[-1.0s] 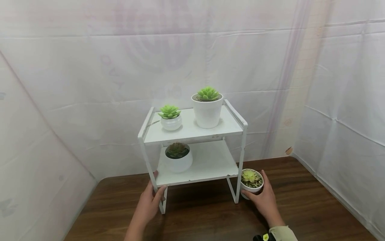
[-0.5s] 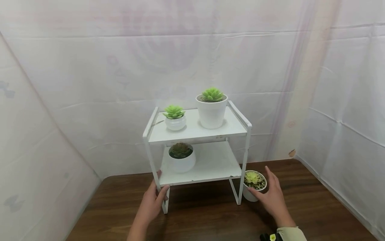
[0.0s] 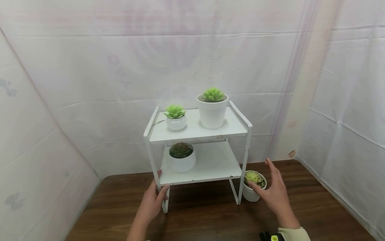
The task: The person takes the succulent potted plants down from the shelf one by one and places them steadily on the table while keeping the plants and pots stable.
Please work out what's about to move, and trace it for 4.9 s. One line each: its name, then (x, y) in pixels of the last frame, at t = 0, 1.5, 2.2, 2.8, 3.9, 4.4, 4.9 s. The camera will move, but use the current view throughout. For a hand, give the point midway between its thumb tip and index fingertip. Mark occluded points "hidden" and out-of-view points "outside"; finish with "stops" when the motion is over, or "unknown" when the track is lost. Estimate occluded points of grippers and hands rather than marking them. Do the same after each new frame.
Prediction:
right hand: (254, 171) (239, 174) (222, 173) (213, 168) (200, 164) (195, 162) (192, 160)

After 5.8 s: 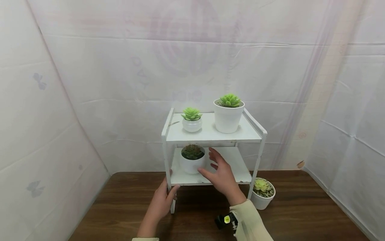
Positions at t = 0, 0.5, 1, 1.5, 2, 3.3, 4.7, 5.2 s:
round white pot with reddish-green succulent: (193, 159) (193, 159) (193, 159) (193, 158) (193, 158) (195, 159) (204, 164) (207, 167)
right hand: (199, 158) (198, 157) (196, 156) (195, 156) (193, 155) (194, 156) (203, 161) (207, 163)

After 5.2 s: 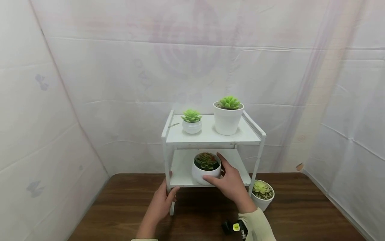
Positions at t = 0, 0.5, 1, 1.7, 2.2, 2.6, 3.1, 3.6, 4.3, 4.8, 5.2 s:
round white pot with reddish-green succulent: (206, 168) (209, 171) (212, 175) (217, 179) (220, 183) (221, 187) (224, 192) (228, 195) (235, 196) (240, 198) (244, 198)
right hand: (206, 164) (209, 167) (212, 169) (217, 174) (220, 178) (221, 182) (224, 187) (228, 191) (236, 192) (243, 193) (246, 194)

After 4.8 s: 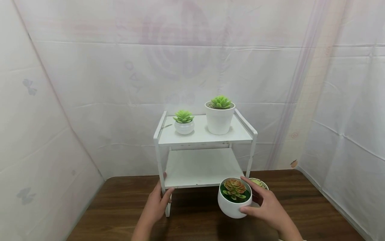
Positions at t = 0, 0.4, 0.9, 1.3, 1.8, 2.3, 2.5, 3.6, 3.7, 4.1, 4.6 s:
round white pot with reddish-green succulent: (235, 197) (238, 197) (243, 197) (246, 198) (250, 200) (252, 202) (252, 203) (256, 206) (257, 206) (261, 209) (262, 214)
right hand: (237, 192) (240, 192) (245, 192) (248, 193) (253, 195) (253, 198) (254, 201) (262, 211) (263, 212) (266, 213) (268, 219)

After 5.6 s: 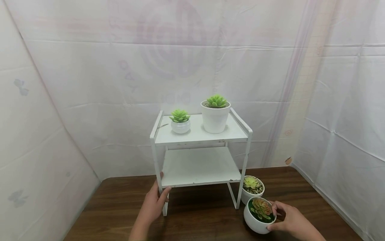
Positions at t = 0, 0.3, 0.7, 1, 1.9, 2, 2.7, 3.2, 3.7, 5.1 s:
right hand: (267, 223) (268, 223) (269, 223) (268, 222) (269, 220) (268, 218) (263, 200) (263, 188) (261, 178) (262, 159)

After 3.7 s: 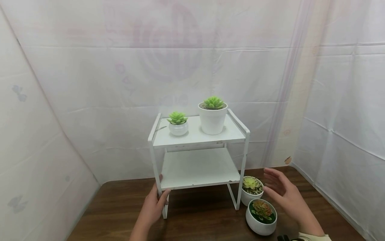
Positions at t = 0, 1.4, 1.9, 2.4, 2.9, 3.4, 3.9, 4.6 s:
right hand: (260, 178) (260, 159) (260, 152) (256, 147) (252, 143) (245, 137) (239, 133) (232, 130)

